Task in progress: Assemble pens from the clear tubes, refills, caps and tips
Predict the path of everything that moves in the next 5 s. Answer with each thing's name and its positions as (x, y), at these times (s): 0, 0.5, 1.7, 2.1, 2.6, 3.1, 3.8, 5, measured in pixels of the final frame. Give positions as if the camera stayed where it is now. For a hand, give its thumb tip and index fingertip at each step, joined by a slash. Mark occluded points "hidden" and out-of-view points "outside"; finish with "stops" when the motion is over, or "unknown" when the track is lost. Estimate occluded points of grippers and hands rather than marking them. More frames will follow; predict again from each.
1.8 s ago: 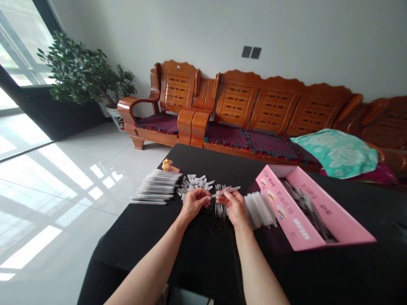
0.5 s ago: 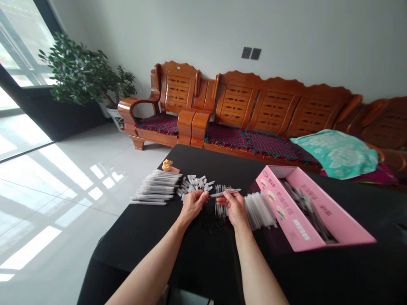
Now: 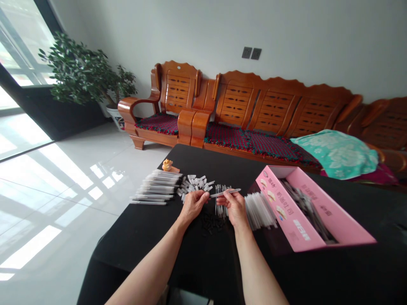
translucent pen cap: hidden hidden hidden hidden hidden hidden (186, 193) (198, 191)
left hand: (210, 194)/(209, 200) (209, 194)/(209, 201) (212, 199)/(209, 201) (212, 198)/(209, 203) (211, 197)/(209, 203) (199, 187)/(200, 190) (191, 188)/(191, 190) (202, 191)/(199, 191)

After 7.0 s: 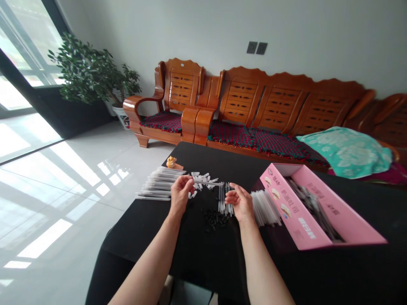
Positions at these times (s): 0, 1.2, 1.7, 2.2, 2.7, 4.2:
clear pen tube: (207, 183) (163, 177) hidden hidden hidden hidden
left hand: (194, 181)/(194, 179) (154, 179)/(153, 176) (212, 191)/(214, 191) (228, 207)/(225, 196) (222, 202)/(219, 199) (213, 198)/(211, 201)
right hand: (235, 186)/(231, 185) (245, 196)/(243, 198) (239, 197)/(241, 197) (239, 197)/(240, 200) unknown

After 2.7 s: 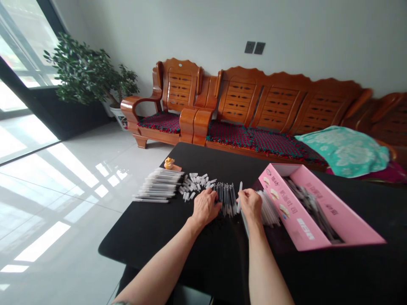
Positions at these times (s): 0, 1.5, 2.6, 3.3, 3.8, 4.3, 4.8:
clear pen tube: hidden (233, 195) (249, 189) (247, 190) (247, 190) (234, 191) (242, 190)
thin pen refill: hidden hidden hidden hidden (214, 201) (218, 194) hidden
left hand: (220, 203)/(217, 200) (211, 199)/(209, 202) (214, 199)/(214, 200) (214, 199)/(214, 200) (213, 198)/(214, 200) (207, 190)/(210, 189) (206, 197)/(207, 197)

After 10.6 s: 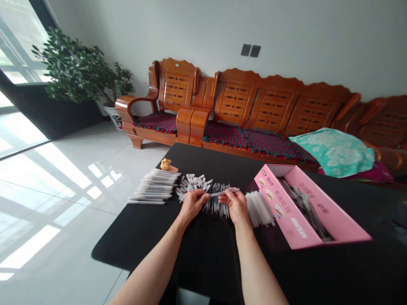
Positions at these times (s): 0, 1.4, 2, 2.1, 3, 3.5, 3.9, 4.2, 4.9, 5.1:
clear pen tube: (225, 192) (233, 192) (230, 194) (227, 194) (225, 196) (227, 195) stops
left hand: (209, 194)/(207, 201) (193, 206)/(203, 204) (206, 195)/(207, 193) (204, 193)/(204, 192) (209, 196)/(209, 196) (205, 193)/(204, 197) (199, 198)/(202, 194) (207, 196)/(213, 185) (204, 196)/(208, 193) (201, 197)/(205, 195)
right hand: (227, 190)/(228, 190) (230, 192)/(230, 186) (227, 191)/(224, 191) (224, 193)/(221, 192) (221, 195)/(217, 194) (224, 193)/(221, 192) stops

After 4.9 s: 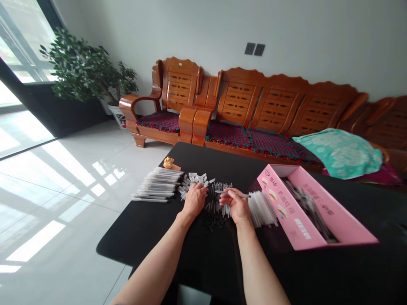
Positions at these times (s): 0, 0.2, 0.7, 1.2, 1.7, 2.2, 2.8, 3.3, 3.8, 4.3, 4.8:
clear pen tube: (233, 194) (233, 193) (232, 194) (230, 194) (228, 195) (228, 194) (224, 192) (157, 188) (157, 189) hidden hidden
translucent pen cap: hidden (203, 187) (205, 188) (211, 192) (213, 195) (216, 196) (212, 192) hidden hidden hidden hidden
left hand: (207, 194)/(210, 192) (204, 196)/(207, 194) (206, 189)/(206, 186) (211, 193)/(210, 191) (213, 193)/(213, 198) (217, 195)/(218, 198) (213, 194)/(215, 196) (152, 188)/(156, 188) (143, 188)/(147, 186) (140, 187)/(145, 182) (192, 196)/(194, 194)
right hand: (229, 191)/(226, 190) (229, 191)/(226, 190) (228, 192)/(225, 190) (226, 192)/(223, 191) (225, 194)/(221, 192) (226, 191)/(223, 192) (223, 189)/(219, 191) (246, 222)/(242, 219) (251, 218)/(249, 217) (243, 216)/(242, 220) (242, 212)/(242, 217)

